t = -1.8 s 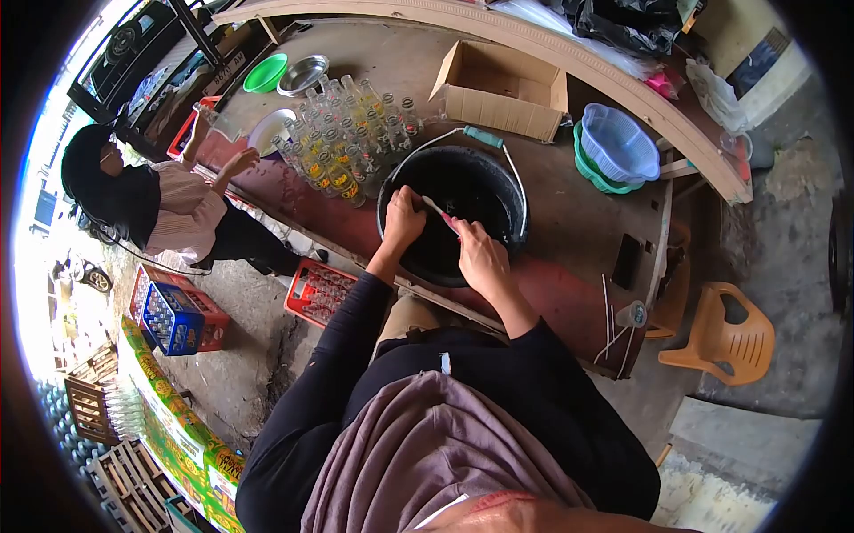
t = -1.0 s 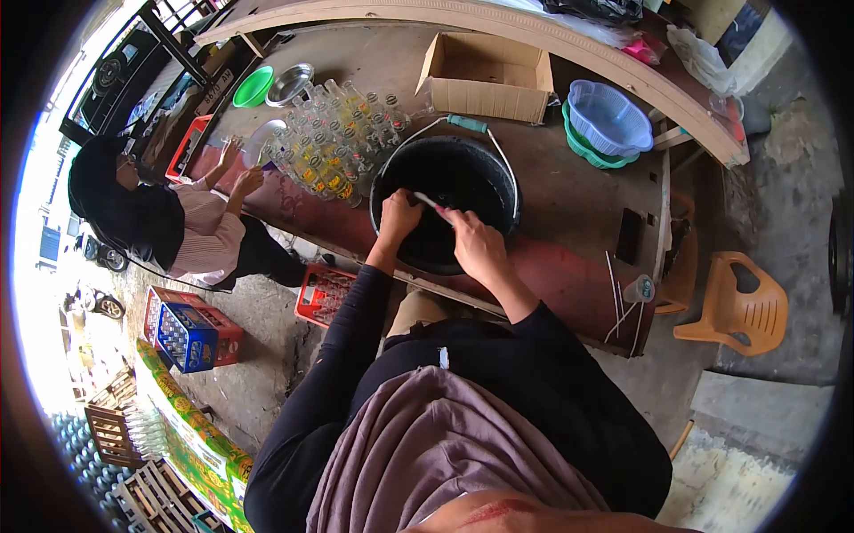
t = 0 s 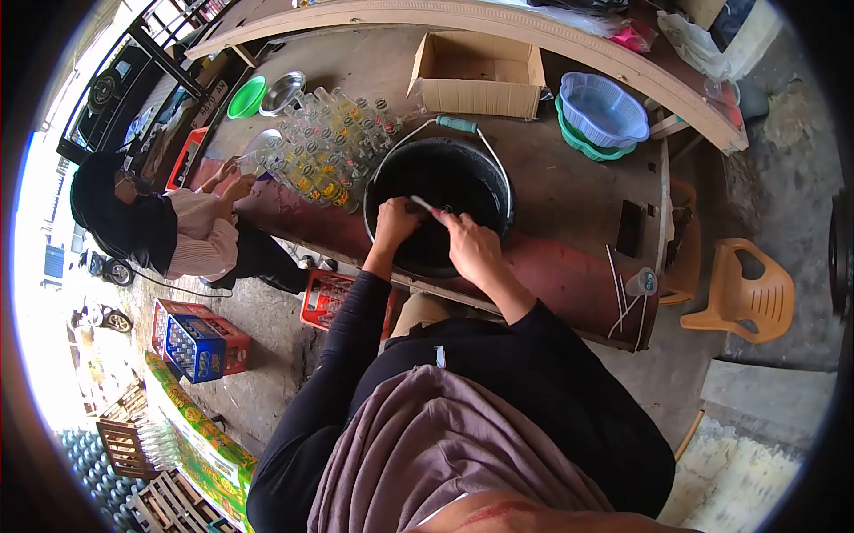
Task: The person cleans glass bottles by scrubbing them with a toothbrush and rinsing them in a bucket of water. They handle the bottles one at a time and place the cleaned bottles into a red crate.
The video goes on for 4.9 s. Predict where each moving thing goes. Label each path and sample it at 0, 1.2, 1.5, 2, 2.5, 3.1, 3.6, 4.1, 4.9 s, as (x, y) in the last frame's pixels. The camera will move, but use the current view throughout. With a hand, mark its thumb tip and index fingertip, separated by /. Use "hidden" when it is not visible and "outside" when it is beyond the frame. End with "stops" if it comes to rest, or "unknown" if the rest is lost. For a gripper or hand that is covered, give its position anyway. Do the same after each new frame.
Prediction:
clear glass bottle: (412, 209) (409, 208) (408, 207) (412, 204) (404, 197) (414, 201) (400, 197) stops
pink and white toothbrush: (436, 213) (432, 215) (433, 215) (446, 209) (434, 204) (448, 198) (426, 197) (449, 185) (437, 200)
left hand: (424, 217)/(418, 203) (412, 210)/(409, 197) (419, 210)/(409, 197) (422, 205)/(410, 192) (416, 199)/(403, 185) (412, 213)/(402, 194) (391, 202)/(388, 195) (370, 222)/(370, 204) (388, 208)/(393, 190)
right hand: (454, 224)/(450, 214) (452, 228)/(448, 216) (450, 229)/(444, 218) (458, 223)/(457, 211) (452, 221)/(448, 205) (463, 208)/(461, 202) (449, 203)/(443, 194) (467, 203)/(460, 187) (450, 209)/(447, 198)

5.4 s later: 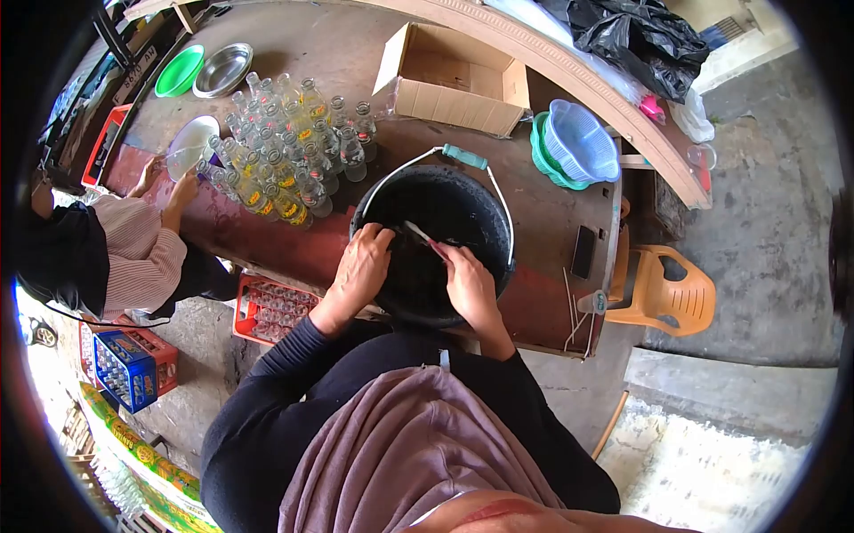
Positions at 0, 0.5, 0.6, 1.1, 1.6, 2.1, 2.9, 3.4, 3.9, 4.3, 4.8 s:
clear glass bottle: (396, 240) (402, 245) (403, 246) (412, 244) (399, 252) (378, 245) (411, 244) (419, 231) (425, 217) (402, 213) (377, 251)
pink and white toothbrush: (432, 244) (430, 244) (434, 242) (445, 238) (428, 241) (451, 238) (444, 251) (428, 273) (445, 246) (461, 238) (407, 249)
left hand: (387, 248)/(392, 229) (401, 244)/(386, 237) (404, 243)/(387, 240) (398, 248)/(397, 236) (380, 270)/(387, 255) (357, 249)/(357, 237) (403, 221)/(403, 206) (444, 189)/(421, 187) (437, 177)/(413, 176) (392, 179)/(371, 186) (360, 251)/(357, 246)
right hand: (454, 259)/(445, 244) (445, 257)/(438, 244) (451, 254)/(442, 241) (466, 257)/(457, 238) (449, 263)/(442, 244) (466, 259)/(459, 240) (462, 267)/(452, 253) (445, 269)/(436, 265) (479, 245)/(460, 244) (481, 245)/(468, 241) (431, 271)/(423, 251)

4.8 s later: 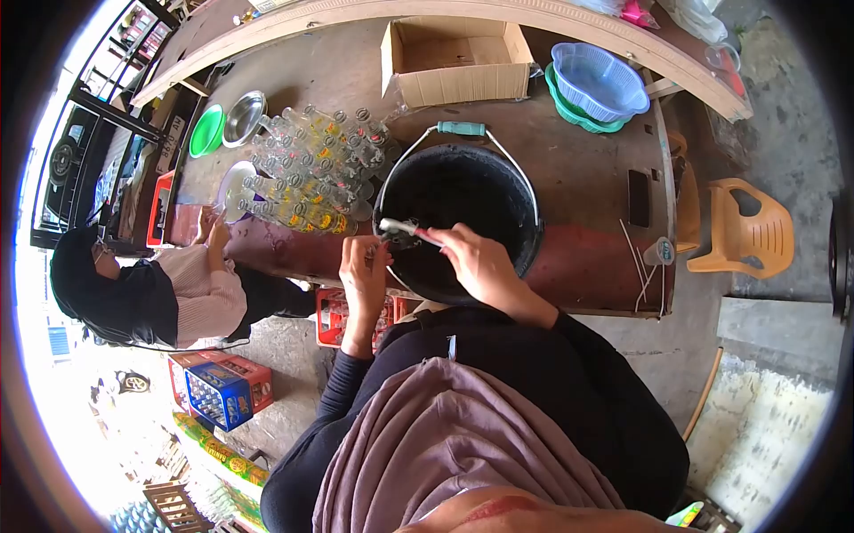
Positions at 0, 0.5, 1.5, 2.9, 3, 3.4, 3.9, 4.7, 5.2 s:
clear glass bottle: (396, 240) (409, 216) (443, 216) (443, 219) (443, 216) (443, 218) (444, 213) (436, 219) (435, 217)
pink and white toothbrush: (418, 232) (448, 217) (447, 202) (455, 191) (465, 182) (450, 194) (466, 179) (454, 188) (453, 187)
left hand: (380, 243)/(376, 239) (414, 217)/(402, 198) (451, 227)/(444, 208) (449, 228)/(443, 198) (451, 228)/(446, 199) (453, 230)/(445, 199) (455, 228)/(443, 203) (455, 223)/(436, 208) (453, 220)/(440, 203)
right hand: (447, 248)/(432, 230) (469, 232)/(462, 216) (426, 189)/(444, 194) (460, 151)/(459, 179) (472, 138)/(472, 171) (443, 160)/(452, 189) (471, 135)/(471, 165) (452, 146)/(452, 176) (451, 144)/(450, 171)

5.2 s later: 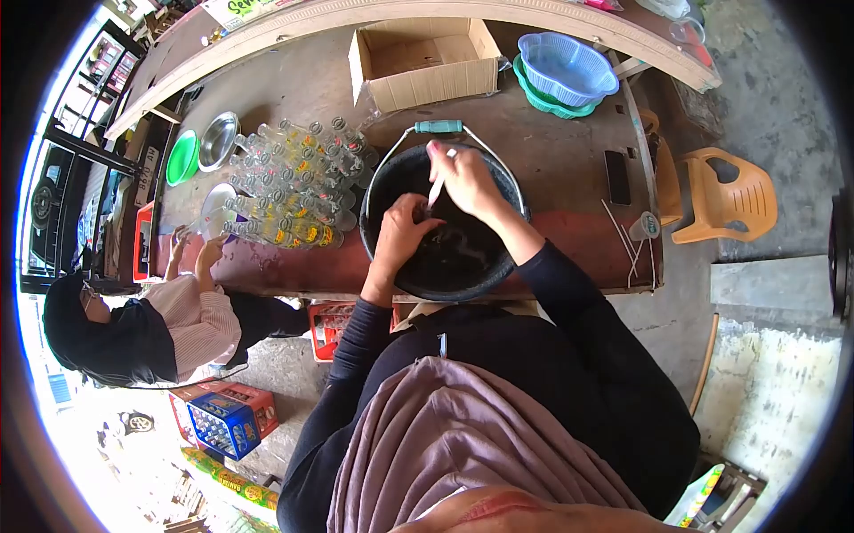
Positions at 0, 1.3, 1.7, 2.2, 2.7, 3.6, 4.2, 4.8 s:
pink and white toothbrush: (438, 184) (440, 183) (444, 193) (449, 200) (449, 203) (453, 188) stops
left hand: (440, 218)/(425, 202) (441, 216)/(432, 193) (442, 220)/(433, 197) (447, 227)/(440, 206) (445, 230)/(440, 200) (442, 220)/(435, 191) (443, 223)/(442, 193) (452, 231)/(442, 197)
right hand: (432, 142)/(433, 169) (431, 140)/(434, 169) (432, 159)/(441, 186) (444, 161)/(451, 189) (436, 172)/(444, 197) (450, 149)/(450, 177) (463, 144)/(460, 179) (457, 147)/(454, 181)

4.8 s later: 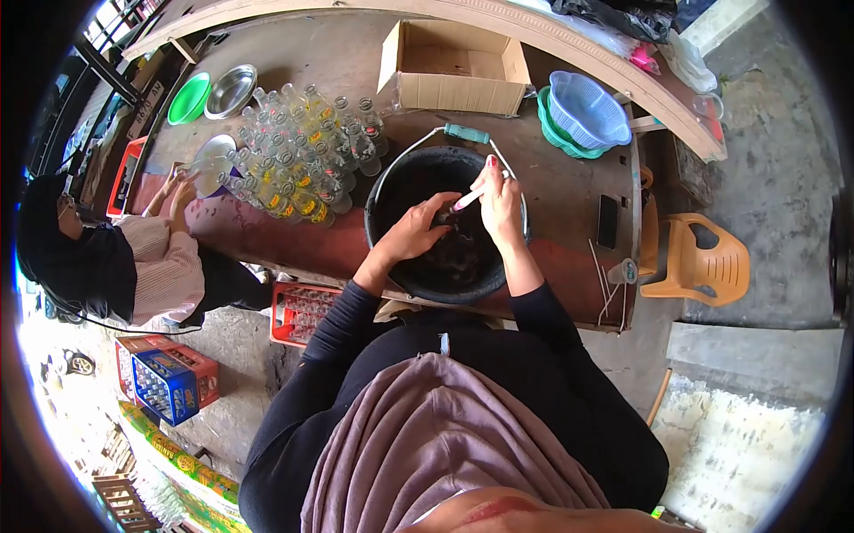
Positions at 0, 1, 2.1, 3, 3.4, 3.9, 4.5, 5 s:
clear glass bottle: (444, 217) (441, 219) (439, 223) (438, 227) (444, 224) (442, 224) (409, 224) (408, 231)
pink and white toothbrush: (474, 196) (465, 199) (457, 205) (453, 212) (472, 208) (466, 211) (462, 219) (460, 219)
left hand: (457, 234)/(455, 200) (448, 223)/(449, 201) (448, 230)/(446, 208) (447, 232)/(443, 213) (454, 231)/(447, 208) (450, 229)/(444, 212) (418, 217)/(405, 207) (410, 237)/(403, 226)
right hand: (488, 156)/(473, 187) (469, 164)/(461, 192) (454, 180)/(450, 196) (446, 190)/(447, 206) (475, 176)/(466, 198) (455, 188)/(454, 200) (470, 221)/(466, 216) (477, 227)/(477, 217)

